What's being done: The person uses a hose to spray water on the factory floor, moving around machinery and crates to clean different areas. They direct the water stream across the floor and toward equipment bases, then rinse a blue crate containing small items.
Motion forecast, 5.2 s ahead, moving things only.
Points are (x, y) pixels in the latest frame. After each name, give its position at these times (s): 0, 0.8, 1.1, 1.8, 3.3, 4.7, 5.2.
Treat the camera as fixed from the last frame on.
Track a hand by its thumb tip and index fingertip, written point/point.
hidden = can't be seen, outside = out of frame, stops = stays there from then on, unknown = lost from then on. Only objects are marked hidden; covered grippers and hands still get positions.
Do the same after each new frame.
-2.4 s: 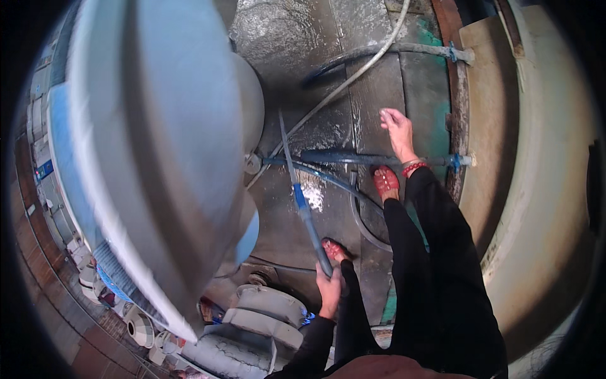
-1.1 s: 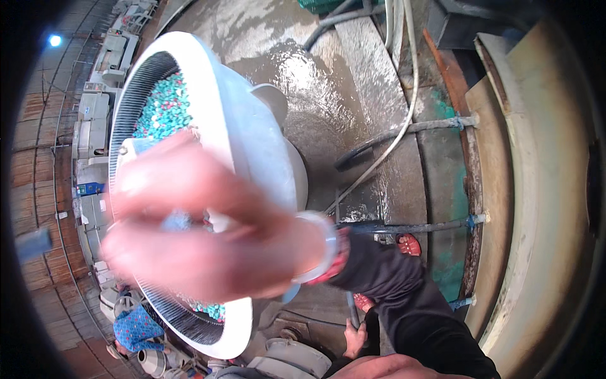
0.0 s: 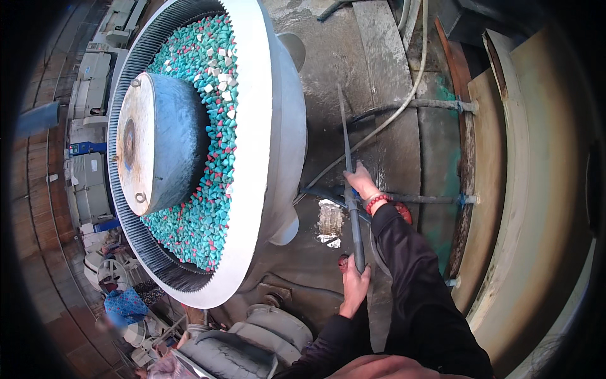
dark grey water hose with blue valve: (358, 244) (374, 197) (361, 212) (372, 185) (372, 186) (337, 305) (312, 302)
left hand: (366, 265)/(357, 254) (389, 218)/(380, 209) (383, 223)/(379, 218) (392, 205)/(391, 200) (392, 197)/(379, 193) (343, 325)/(331, 312) (312, 317)/(302, 310)
right hand: (345, 172)/(357, 160) (351, 131)/(352, 132) (334, 155)/(335, 154) (340, 128)/(337, 127) (339, 127)/(336, 127) (305, 276)/(308, 273) (279, 288)/(285, 279)

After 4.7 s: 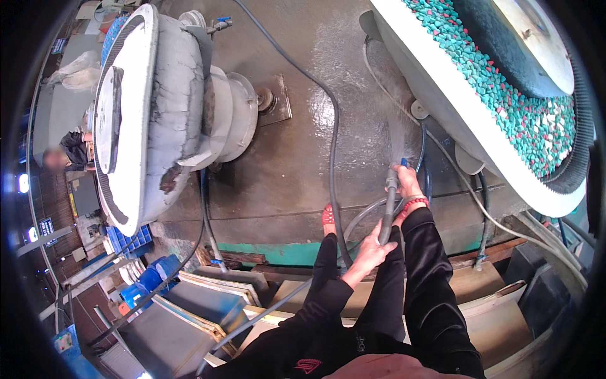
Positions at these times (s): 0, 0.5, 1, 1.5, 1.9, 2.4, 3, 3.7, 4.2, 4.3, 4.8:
dark grey water hose with blue valve: (387, 220) (400, 200) (360, 165) (349, 132) (320, 117) (261, 90) (290, 47) (281, 25) (278, 45) (273, 36) outside
left hand: (394, 246)/(384, 220) (420, 223)/(403, 199) (360, 170)/(354, 161) (316, 116)/(325, 124) (299, 107)/(295, 107) (255, 63)/(257, 57) (258, 22)/(255, 24) (254, 27)/(251, 30) (254, 37)/(252, 41) (253, 28)/(252, 31) outside
right hand: (394, 167)/(392, 167) (376, 140)/(380, 141) (351, 111)/(359, 119) (372, 115)/(374, 105) (335, 72)/(346, 82) (301, 59)/(306, 83) (354, 47)/(360, 76) (320, 6)/(338, 23) (322, 33)/(338, 48) (317, 24)/(333, 39) outside/(316, 2)

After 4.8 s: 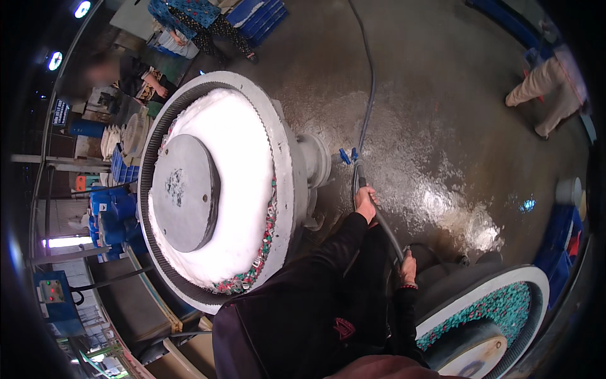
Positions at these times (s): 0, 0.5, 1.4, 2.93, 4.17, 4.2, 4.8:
dark grey water hose with blue valve: (381, 219) (398, 163) (399, 71) (400, 3) outside outside outside
left hand: (372, 190)/(368, 183) (388, 133)/(385, 132) (380, 55)/(377, 55) outside outside outside outside
right hand: (410, 250)/(401, 262) (431, 188)/(424, 210) (439, 80)/(444, 97) (433, 12)/(434, 15) (441, 2)/(442, 4) (442, 1)/(443, 5) outside

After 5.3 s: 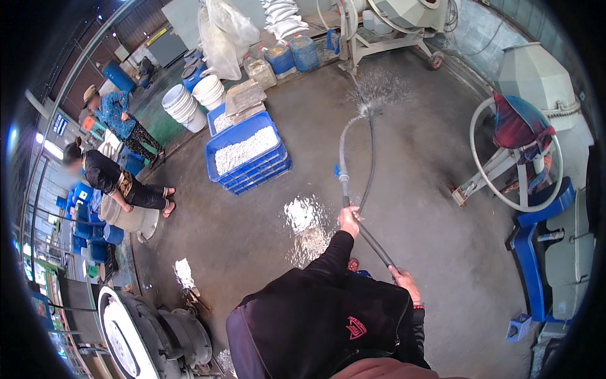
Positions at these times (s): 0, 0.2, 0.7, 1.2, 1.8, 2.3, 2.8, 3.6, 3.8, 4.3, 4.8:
dark grey water hose with blue valve: (365, 235) (356, 226) (359, 232) (381, 246) (397, 294) (402, 312) (404, 319) (423, 348) (427, 348) (430, 374) outside
left hand: (357, 208)/(351, 202) (343, 199)/(336, 193) (351, 205)/(347, 198) (386, 220)/(384, 220) (408, 272)/(406, 269) (417, 285)/(418, 281) (418, 300)/(413, 300) (468, 297)/(468, 285) (450, 337)/(441, 328) (434, 376)/(434, 375) outside
right hand: (390, 266)/(394, 278) (382, 254)/(387, 265) (375, 272)/(379, 265) (394, 280)/(389, 292) (396, 336)/(392, 337) (401, 349)/(393, 355) (399, 362)/(393, 366) outside (408, 377)/outside outside outside

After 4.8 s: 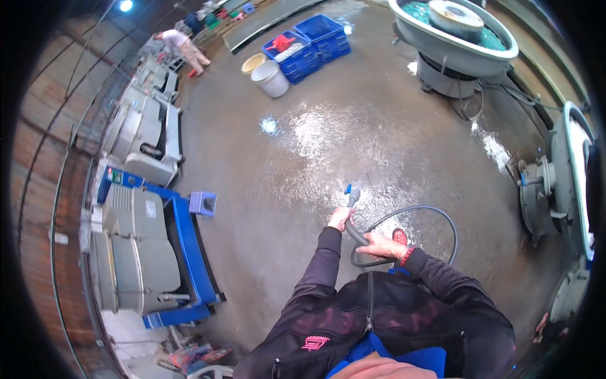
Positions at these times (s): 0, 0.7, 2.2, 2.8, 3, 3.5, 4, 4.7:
dark grey water hose with blue valve: (354, 233) (376, 172) (356, 57) (335, 18) (328, 9) (335, 22) (356, 20) (352, 7)
left hand: (354, 210)/(352, 211) (385, 139)/(382, 139) (351, 60)/(352, 59) (328, 20)/(330, 18) (322, 12)/(324, 9) (333, 24)/(332, 23) (354, 7)/(350, 10) outside
right hand: (359, 252)/(365, 249) (385, 181)/(382, 172) (406, 68)/(405, 73) (391, 44)/(393, 51) (384, 36)/(384, 43) (360, 30)/(365, 38) (354, 21)/(356, 25) (347, 9)/(348, 11)

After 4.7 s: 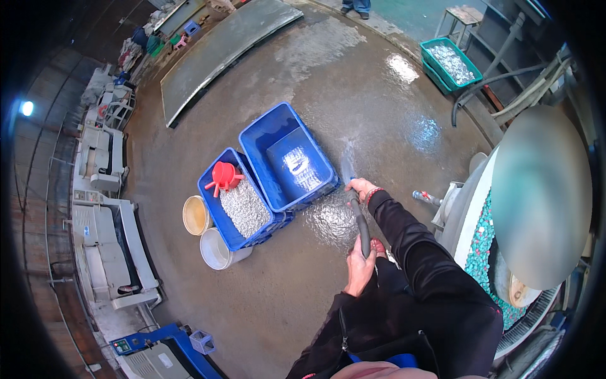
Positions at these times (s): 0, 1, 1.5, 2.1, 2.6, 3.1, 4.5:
dark grey water hose with blue valve: (364, 233) (321, 156) (293, 153) (260, 175) (241, 212) (241, 295) (167, 313)
left hand: (373, 250)/(361, 233) (333, 166)/(318, 157) (310, 159)/(293, 156) (277, 179)/(260, 179) (258, 208)/(243, 215) (237, 292)/(239, 296) (166, 311)/(166, 312)
right hand: (346, 187)/(347, 186) (294, 124)/(295, 122) (252, 131)/(253, 130) (213, 156)/(212, 153) (199, 218)/(199, 217) (224, 304)/(228, 303) (156, 315)/(157, 314)

